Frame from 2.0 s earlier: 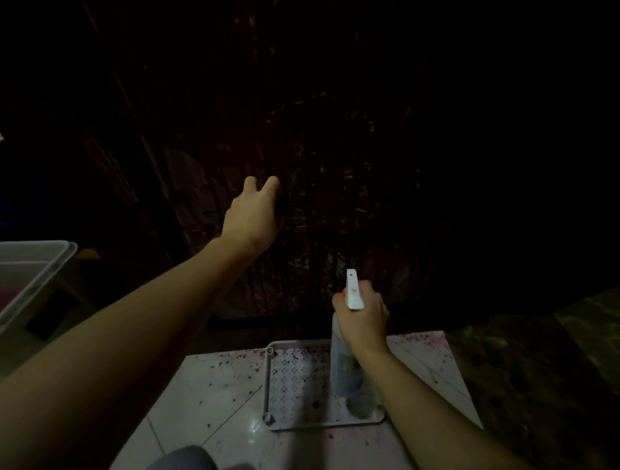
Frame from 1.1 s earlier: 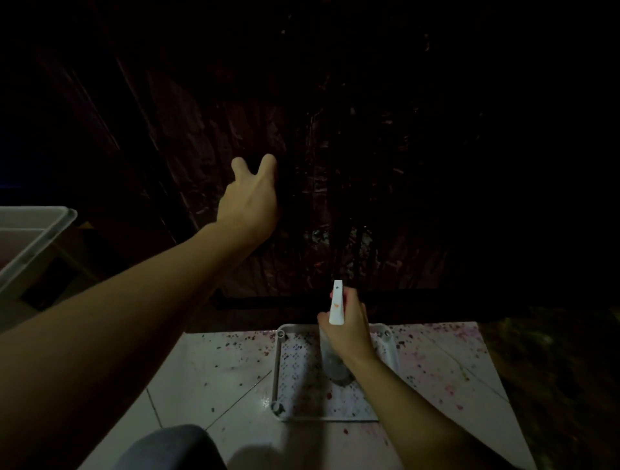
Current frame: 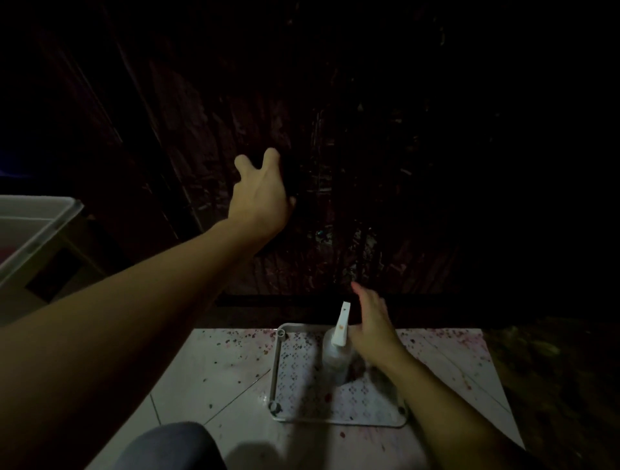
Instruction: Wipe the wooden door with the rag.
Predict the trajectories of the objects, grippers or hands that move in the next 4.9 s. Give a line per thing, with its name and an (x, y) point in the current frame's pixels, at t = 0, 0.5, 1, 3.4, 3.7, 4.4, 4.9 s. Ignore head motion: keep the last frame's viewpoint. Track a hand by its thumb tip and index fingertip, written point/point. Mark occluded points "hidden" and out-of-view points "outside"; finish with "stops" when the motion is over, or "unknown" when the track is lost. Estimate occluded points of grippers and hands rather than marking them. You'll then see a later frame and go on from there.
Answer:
left hand: (294, 192)/(279, 161) outside unknown
right hand: (350, 319)/(353, 280) outside unknown

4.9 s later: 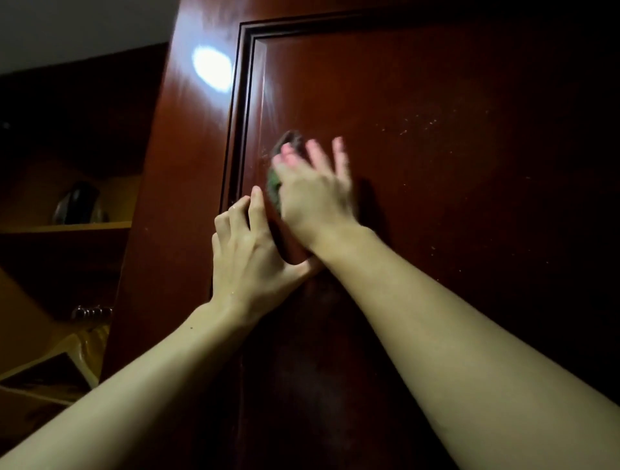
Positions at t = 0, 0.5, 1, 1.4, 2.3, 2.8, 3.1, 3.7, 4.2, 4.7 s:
green-gray rag: (281, 169) (337, 162) (349, 157) (501, 136) (351, 202) (449, 228) (601, 237) outside outside outside
left hand: (328, 256)/(254, 188) (379, 246)/(313, 168) (406, 245)/(340, 170) (417, 244)/(343, 174) (347, 207)/(336, 193) (403, 239)/(372, 214) (500, 261)/(461, 221) (518, 267)/(463, 222) (582, 280)/(561, 232) outside
right hand: (281, 178)/(275, 149) (341, 171)/(328, 139) (352, 171)/(334, 142) (501, 147)/(508, 117) (359, 247)/(341, 218) (466, 253)/(452, 218) (610, 258)/(602, 222) outside outside outside

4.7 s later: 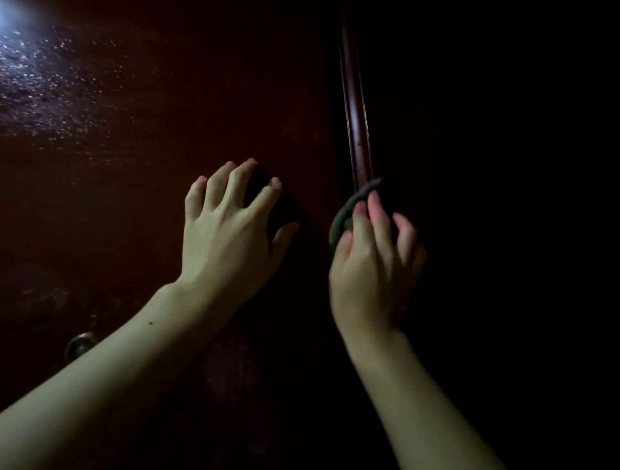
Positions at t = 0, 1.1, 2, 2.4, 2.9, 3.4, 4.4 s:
green-gray rag: (350, 213) (387, 266) (243, 235) (102, 280) hidden hidden hidden
left hand: (287, 224)/(269, 180) (296, 236)/(273, 181) (208, 250)/(198, 195) (48, 237)/(56, 188) outside outside outside
right hand: (350, 231)/(361, 205) (399, 255)/(401, 259) (259, 238)/(261, 233) (120, 281)/(119, 271) outside outside outside

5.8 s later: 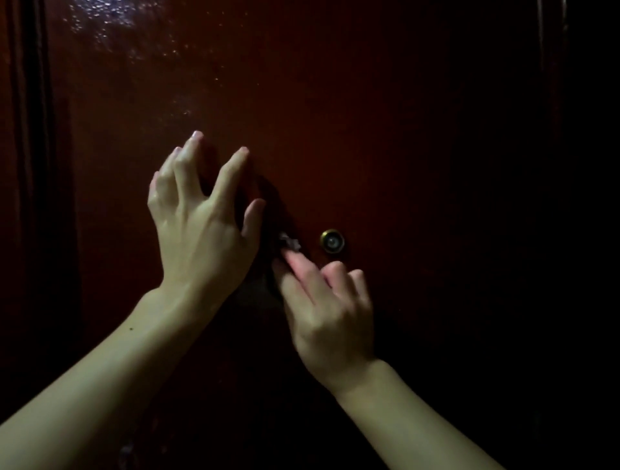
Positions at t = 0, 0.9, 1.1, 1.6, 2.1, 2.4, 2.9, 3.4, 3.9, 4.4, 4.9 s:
green-gray rag: (288, 245) (509, 220) (445, 220) (472, 247) (475, 263) (518, 209) (514, 241) (502, 250) (446, 273) (381, 292) (296, 305)
left hand: (256, 198)/(237, 150) (411, 196)/(367, 151) (427, 201)/(383, 161) (447, 238)/(402, 190) (448, 266)/(407, 215) (451, 280)/(409, 229) (449, 295)/(410, 242) (423, 284)/(410, 248) (242, 319)/(239, 269) (160, 345)/(197, 285) (85, 363)/(128, 282)
right hand: (293, 279)/(286, 271) (509, 234)/(511, 206) (455, 249)/(437, 229) (489, 272)/(467, 249) (490, 274)/(471, 255) (523, 224)/(515, 197) (518, 256)/(509, 231) (501, 266)/(491, 239) (447, 291)/(442, 262) (381, 309)/(378, 280) (303, 315)/(294, 292)

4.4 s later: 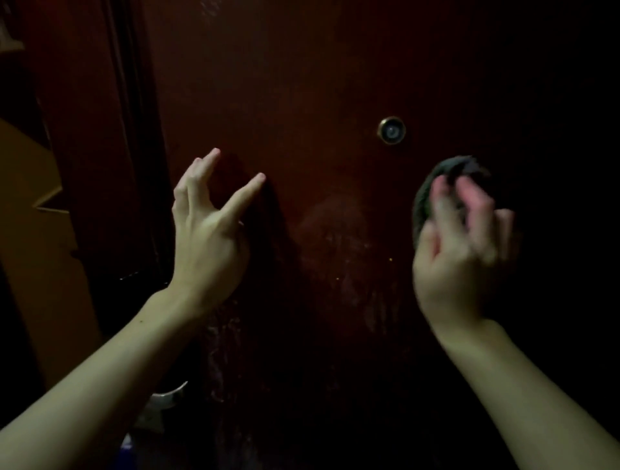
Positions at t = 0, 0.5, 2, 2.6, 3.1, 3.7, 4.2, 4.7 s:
green-gray rag: (441, 192) (345, 198) hidden (274, 275) (302, 269) (445, 286) (557, 293) (614, 301)
left hand: (226, 218)/(254, 171) (175, 227)/(200, 164) (146, 248)/(159, 208) (186, 243)/(174, 205) (201, 243)/(183, 202) (355, 259)/(326, 204) (453, 277)/(452, 213) (489, 286)/(450, 218)
right hand: (437, 211)/(439, 178) (351, 208)/(345, 185) (199, 319)/(190, 310) (278, 286)/(273, 263) (304, 283)/(300, 256) (444, 299)/(448, 270) (555, 307)/(555, 276) (611, 314)/(605, 283)

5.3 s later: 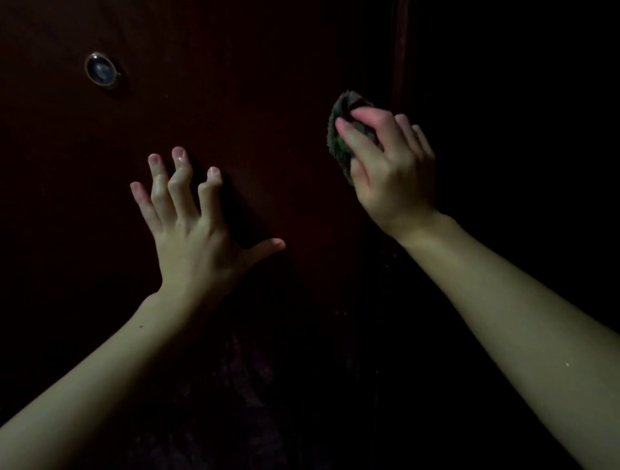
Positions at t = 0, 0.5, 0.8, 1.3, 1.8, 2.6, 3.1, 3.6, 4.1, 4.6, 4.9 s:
green-gray rag: (347, 131) (332, 257) (342, 171) (348, 201) (322, 241) (359, 239) (311, 278) (227, 315) (163, 338) (260, 321) (179, 351)
left hand: (281, 241)/(211, 174) (281, 244)/(210, 176) (279, 243)/(210, 175) (280, 243)/(210, 174) (252, 240)/(210, 172) (225, 262)/(200, 202) (215, 278)/(185, 234) (182, 342)/(165, 305) (177, 370)/(130, 338) (188, 411)/(121, 350) (185, 408)/(94, 363)
right hand: (362, 139)/(345, 118) (344, 261)/(327, 243) (352, 178)/(336, 156) (357, 208)/(344, 186) (332, 248)/(315, 228) (355, 251)/(354, 223) (308, 296)/(303, 266) (242, 341)/(230, 306) (187, 365)/(171, 338) (261, 336)/(255, 306) (195, 369)/(182, 340)

